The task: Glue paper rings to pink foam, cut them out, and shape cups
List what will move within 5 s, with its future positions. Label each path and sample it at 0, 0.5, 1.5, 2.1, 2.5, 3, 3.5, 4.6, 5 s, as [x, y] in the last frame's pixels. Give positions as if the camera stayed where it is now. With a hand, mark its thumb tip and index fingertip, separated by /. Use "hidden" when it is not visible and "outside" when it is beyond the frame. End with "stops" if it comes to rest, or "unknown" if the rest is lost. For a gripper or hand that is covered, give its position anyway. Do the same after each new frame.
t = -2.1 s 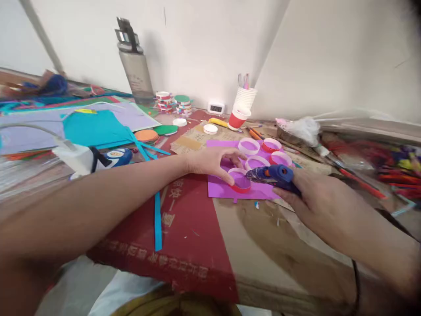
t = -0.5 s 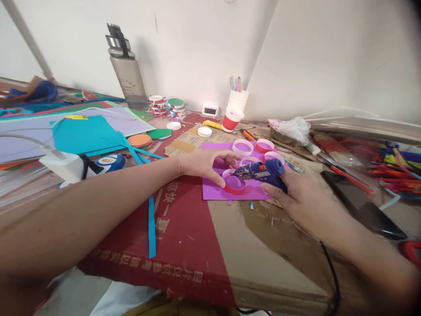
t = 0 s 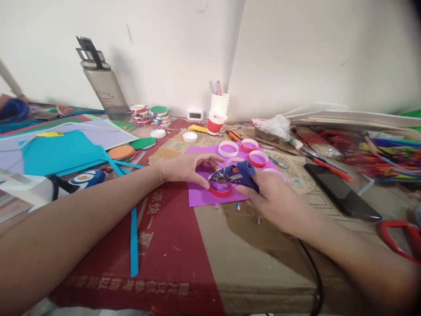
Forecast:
blue hot glue gun: [239, 173] [245, 171] [251, 165] [284, 139] [258, 148] [230, 149] [229, 157] [228, 148] [213, 134]
left hand: [210, 190]/[225, 165] [210, 190]/[226, 166] [201, 140]/[205, 146] [261, 188]/[251, 190] [263, 198]/[256, 185] [246, 188]/[236, 198] [242, 201]/[238, 195] [242, 191]/[231, 189] [229, 168]/[221, 172]
right hand: [240, 186]/[238, 186] [245, 184]/[247, 187] [248, 176]/[245, 168] [285, 144]/[270, 149] [265, 161]/[244, 161] [253, 183]/[230, 167] [277, 155]/[260, 161] [287, 166]/[285, 162] [288, 164]/[288, 159]

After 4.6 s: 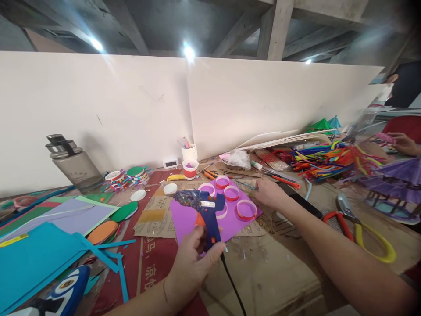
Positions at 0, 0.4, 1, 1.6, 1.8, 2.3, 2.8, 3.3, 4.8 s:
blue hot glue gun: [206, 205] [192, 195] [198, 200] [207, 205] [208, 207] [209, 207] [210, 207] [215, 209] [221, 209]
left hand: [224, 242]/[217, 238] [211, 223]/[207, 224] [215, 232]/[212, 230] [220, 240]/[216, 237] [221, 242]/[217, 238] [220, 242]/[212, 246] [220, 242]/[209, 248] [225, 249]/[215, 249] [233, 258]/[217, 253]
right hand: [258, 192]/[256, 188] [258, 190]/[257, 185] [251, 191]/[254, 189] [255, 193]/[254, 190] [256, 191]/[254, 190] [253, 193]/[252, 192] [253, 191]/[253, 190] [253, 194]/[255, 194] [253, 196]/[256, 198]

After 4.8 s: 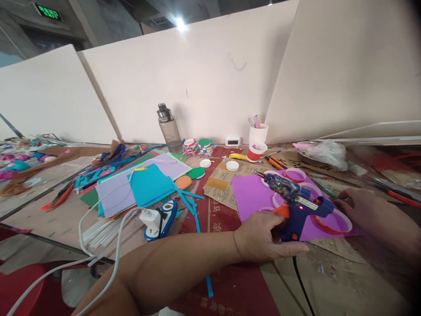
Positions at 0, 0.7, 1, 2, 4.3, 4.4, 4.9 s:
blue hot glue gun: [301, 200] [283, 196] [280, 194] [283, 195] hidden hidden hidden
left hand: [310, 256]/[285, 240] [293, 236]/[278, 232] [289, 235]/[274, 232] [292, 237]/[274, 233] unknown
right hand: [336, 200]/[339, 205] [341, 193]/[340, 194] [333, 194]/[336, 195] [335, 194]/[336, 195] unknown

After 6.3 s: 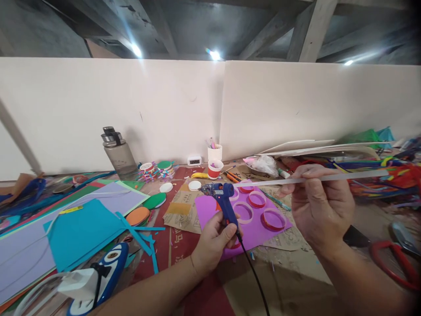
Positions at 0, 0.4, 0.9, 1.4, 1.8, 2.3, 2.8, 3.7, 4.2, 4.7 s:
blue hot glue gun: [221, 193] [221, 192] [219, 192] [219, 193] [220, 192] [264, 168] [260, 180] [247, 208] [243, 211] [246, 212]
long translucent glue stick: [310, 179] [308, 181] [300, 184] [286, 184] [292, 194] [356, 196] [332, 174] [295, 181] [296, 186] [294, 192]
left hand: [236, 224]/[237, 220] [237, 223]/[237, 220] [235, 221]/[235, 217] [238, 222]/[237, 215] [239, 223]/[238, 217] [231, 209]/[230, 208] [242, 250]/[233, 217] [237, 238]/[222, 205] stops
right hand: [310, 182]/[308, 178] [305, 185]/[303, 181] [296, 188]/[293, 185] [280, 183]/[282, 187] [248, 198]/[245, 189] [258, 184]/[252, 184] [260, 193]/[261, 198] [250, 219]/[252, 218] [246, 221]/[249, 219] [251, 221]/[255, 223]

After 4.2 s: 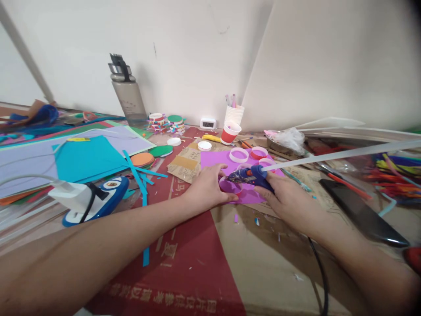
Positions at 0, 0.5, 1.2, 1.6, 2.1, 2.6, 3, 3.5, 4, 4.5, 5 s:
blue hot glue gun: [253, 176] [257, 178] [258, 179] [257, 177] [254, 178] [254, 171] [242, 168] [264, 166] [310, 147] [316, 145] [330, 142]
long translucent glue stick: [339, 154] [334, 161] [332, 151] [327, 150] [385, 155] [280, 123] [265, 124] [347, 128] [403, 133] [408, 141] [412, 152]
left hand: [240, 200]/[228, 167] [241, 201]/[228, 168] [241, 201]/[229, 169] [242, 201]/[229, 170] [239, 197]/[227, 166] [238, 200]/[229, 168] [239, 203]/[229, 166] [238, 202]/[226, 165] [235, 197]/[226, 165] [239, 200]/[227, 167] [208, 151]/[207, 149]
right hand: [255, 185]/[257, 186] [261, 187]/[264, 190] [263, 190]/[263, 191] [263, 194]/[261, 192] [261, 186]/[257, 188] [262, 179]/[266, 182] [248, 176]/[253, 179] [265, 176]/[268, 180] [305, 157]/[307, 167] [308, 154]/[309, 167] [307, 157]/[306, 157]

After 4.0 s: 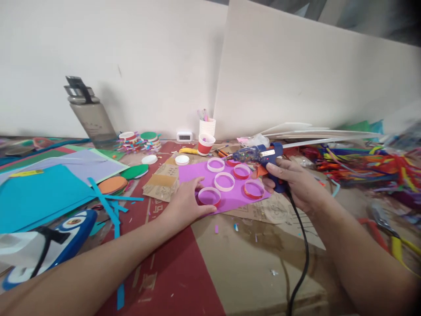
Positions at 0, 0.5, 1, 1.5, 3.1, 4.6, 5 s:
blue hot glue gun: [268, 156] [271, 154] [280, 151] [276, 153] [275, 153] [281, 149] [283, 150]
long translucent glue stick: [321, 141] [325, 147] [329, 155] [322, 154] [328, 155] [351, 157] [351, 158]
left hand: [216, 209]/[205, 179] [219, 211]/[205, 181] [184, 168]/[184, 166] [191, 176]/[192, 177] unknown
right hand: [265, 166]/[269, 173] [267, 162]/[270, 173] [266, 165]/[267, 164] [265, 166]/[267, 168] [264, 166]/[266, 170] [270, 161]/[268, 163] [270, 161]/[269, 163]

